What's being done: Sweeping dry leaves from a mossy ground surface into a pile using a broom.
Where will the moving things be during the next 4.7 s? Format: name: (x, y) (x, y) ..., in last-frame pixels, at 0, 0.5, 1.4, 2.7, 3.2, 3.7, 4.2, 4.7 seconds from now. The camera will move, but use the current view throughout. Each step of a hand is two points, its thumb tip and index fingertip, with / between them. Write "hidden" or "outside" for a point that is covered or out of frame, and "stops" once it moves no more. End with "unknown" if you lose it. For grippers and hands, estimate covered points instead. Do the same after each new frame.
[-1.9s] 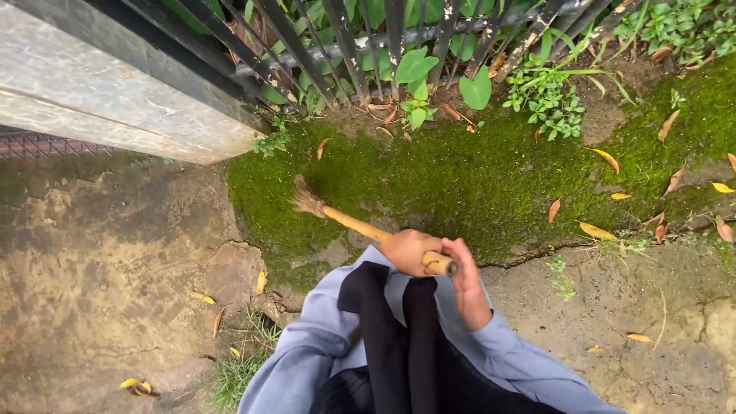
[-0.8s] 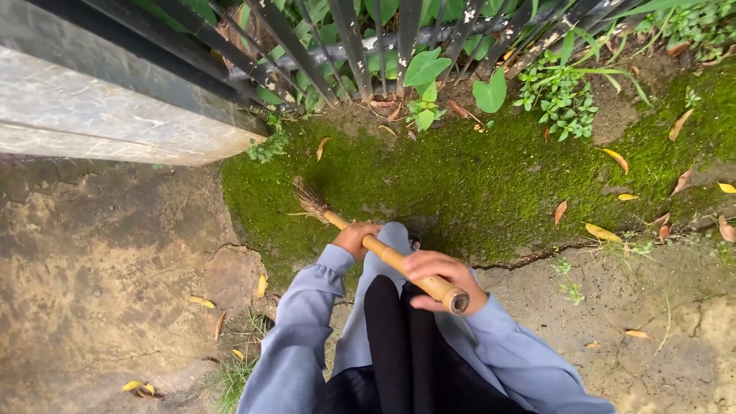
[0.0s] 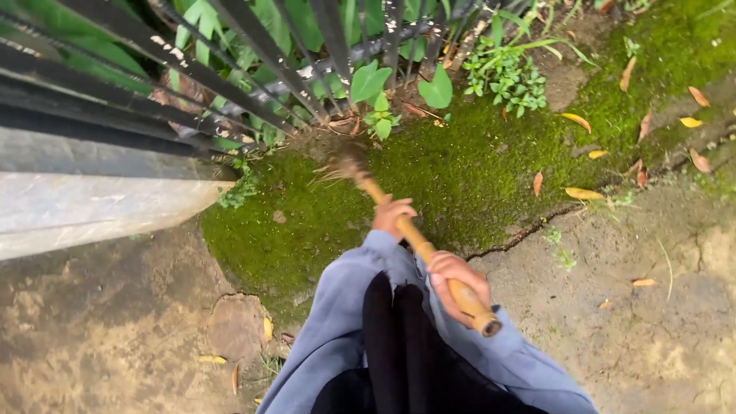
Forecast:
bamboo-handled stick broom: (403, 223) (407, 236) (527, 255) (480, 229) (634, 298) (552, 270) (715, 356) outside
long yellow leaf: (583, 193) (583, 193) (583, 193) (583, 193) (583, 193) (583, 193) (583, 193) outside
left hand: (408, 215)/(411, 211) (415, 228)/(417, 228) (521, 258)/(522, 263) (461, 220)/(466, 216) (604, 292)/(605, 293) (497, 257)/(504, 258) (665, 341)/(669, 347) outside
right hand: (432, 275)/(432, 280) (535, 349)/(481, 310) (577, 382)/(574, 385) (534, 286)/(533, 294) (658, 391)/(665, 397) (686, 365)/(697, 361) outside outside

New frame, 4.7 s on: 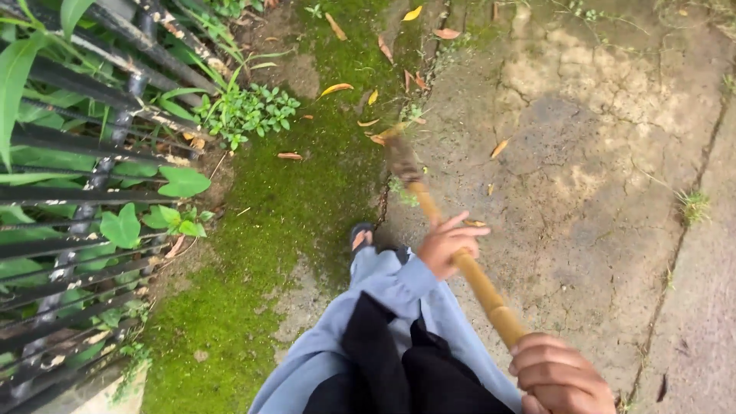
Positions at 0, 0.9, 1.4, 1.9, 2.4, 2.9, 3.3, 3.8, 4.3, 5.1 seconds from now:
bamboo-handled stick broom: (462, 259) (484, 132) (545, 99) (417, 157) (623, 136) (591, 164) (675, 166) (673, 191) outside outside
long yellow leaf: (394, 130) (540, 119) (566, 116) stops
left hand: (470, 257)/(469, 259) (489, 146)/(490, 145) (537, 138)/(545, 140) (403, 176)/(400, 162) (589, 158)/(605, 156) (540, 191)/(556, 185) (632, 191)/(644, 191) (610, 220)/(620, 222) (694, 171)/(715, 170) (692, 163)/(707, 157)
right hand: (519, 399)/(534, 400) (481, 143)/(491, 149) (659, 110)/(664, 131) (493, 150)/(500, 154) (681, 173)/(699, 181) outside outside outside outside outside

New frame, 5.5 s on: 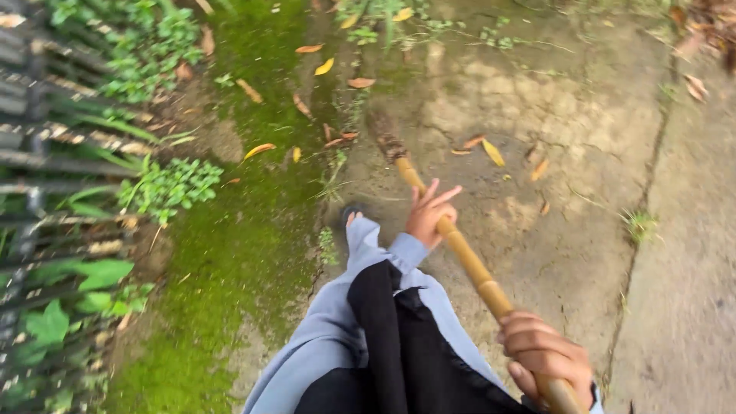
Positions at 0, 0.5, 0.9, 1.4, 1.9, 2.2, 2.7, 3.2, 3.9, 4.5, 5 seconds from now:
bamboo-handled stick broom: (446, 228) (258, 203) (296, 146) (391, 112) (234, 114) (278, 110) (384, 85) (249, 121) (373, 88) (243, 127) (307, 72)
curved orange-yellow leaf: (259, 149) (259, 149) (259, 149) (259, 149) (259, 149) (259, 149) (259, 149) (259, 149) (259, 149) (259, 149) outside
left hand: (445, 226)/(448, 222) (271, 208)/(272, 201) (328, 161)/(322, 160) (419, 142)/(417, 141) (268, 139)/(272, 134) (302, 119)/(300, 118) (416, 118)/(412, 118) (289, 154)/(284, 148) (402, 116)/(400, 115) (288, 161)/(285, 161) (336, 108)/(339, 102)
right hand: (510, 368)/(514, 369) (280, 239)/(290, 237) (283, 146)/(292, 152) (314, 131)/(331, 137) (217, 131)/(226, 127) (254, 121)/(261, 122) (316, 107)/(328, 114) (247, 123)/(247, 121) (325, 114)/(338, 126) (224, 103)/(239, 112) (280, 76)/(299, 83)

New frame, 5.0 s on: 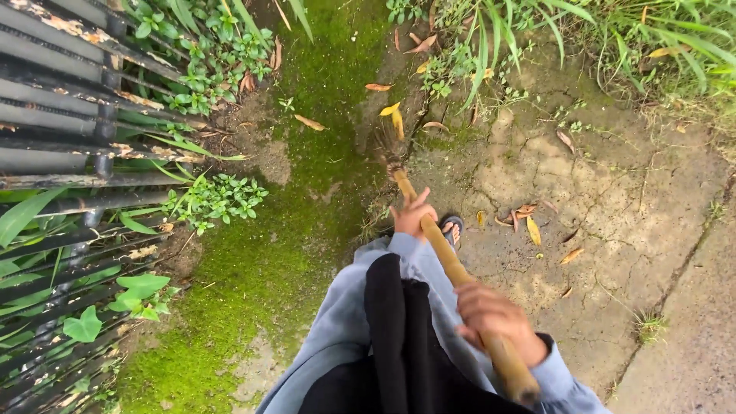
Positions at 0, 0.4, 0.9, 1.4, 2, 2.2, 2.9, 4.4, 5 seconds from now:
bamboo-handled stick broom: (429, 228) (426, 189) (627, 216) (577, 211) (665, 225) (603, 188) (317, 132) (261, 36) (257, 25)
curved orange-yellow leaf: (398, 122) (572, 155) stops
left hand: (428, 222)/(434, 222) (411, 188)/(419, 184) (599, 219)/(600, 222) (530, 214)/(538, 213) (624, 225)/(629, 226) (574, 195)/(579, 197) (338, 140)/(339, 129) (275, 56)/(281, 41) (290, 50)/(292, 27)
right hand: (453, 332)/(465, 334) (478, 270)/(482, 264) (669, 278)/(680, 293) (709, 314)/(706, 315) (704, 290)/(725, 308) (698, 291)/(712, 295) (317, 149)/(330, 150) (318, 32)/(319, 29) (296, 19)/(299, 27)

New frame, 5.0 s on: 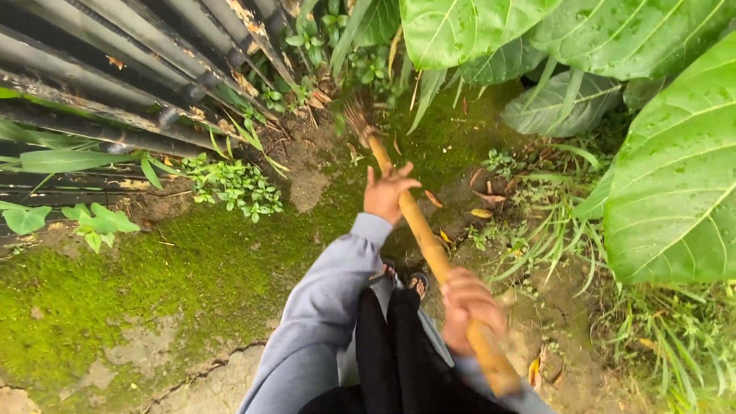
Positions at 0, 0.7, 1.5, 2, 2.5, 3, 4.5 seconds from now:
bamboo-handled stick broom: (406, 202) (479, 300) (492, 306) (528, 376) (366, 255) (490, 259) (475, 145)
left hand: (407, 198)/(423, 188) (476, 292)/(482, 298) (462, 276)/(464, 268) (515, 370)/(520, 370) (369, 240)/(375, 239) (488, 254)/(492, 257) (467, 144)/(468, 139)
right hand: (459, 316)/(454, 305) (538, 405)/outside (529, 374)/(532, 386) outside (398, 345)/(407, 353) (517, 384)/(523, 393) (510, 188)/(512, 189)

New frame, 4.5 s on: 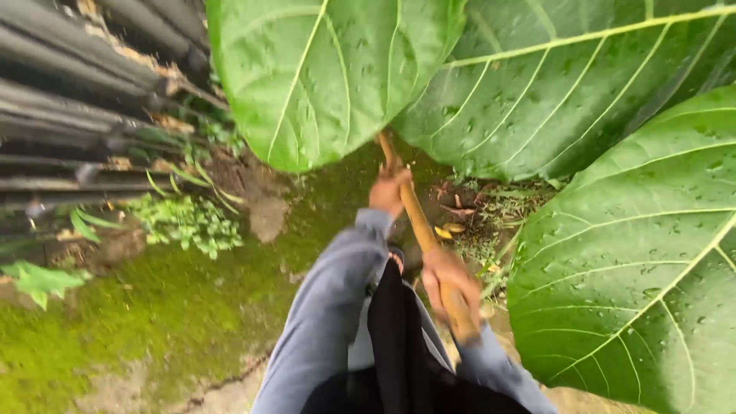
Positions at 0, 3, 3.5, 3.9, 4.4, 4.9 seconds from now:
bamboo-handled stick broom: (408, 198) (439, 200) (471, 383) (454, 335) outside outside
left hand: (412, 183)/(413, 177) (452, 236)/(463, 223) (448, 362)/(473, 355) (442, 291)/(433, 294) outside outside

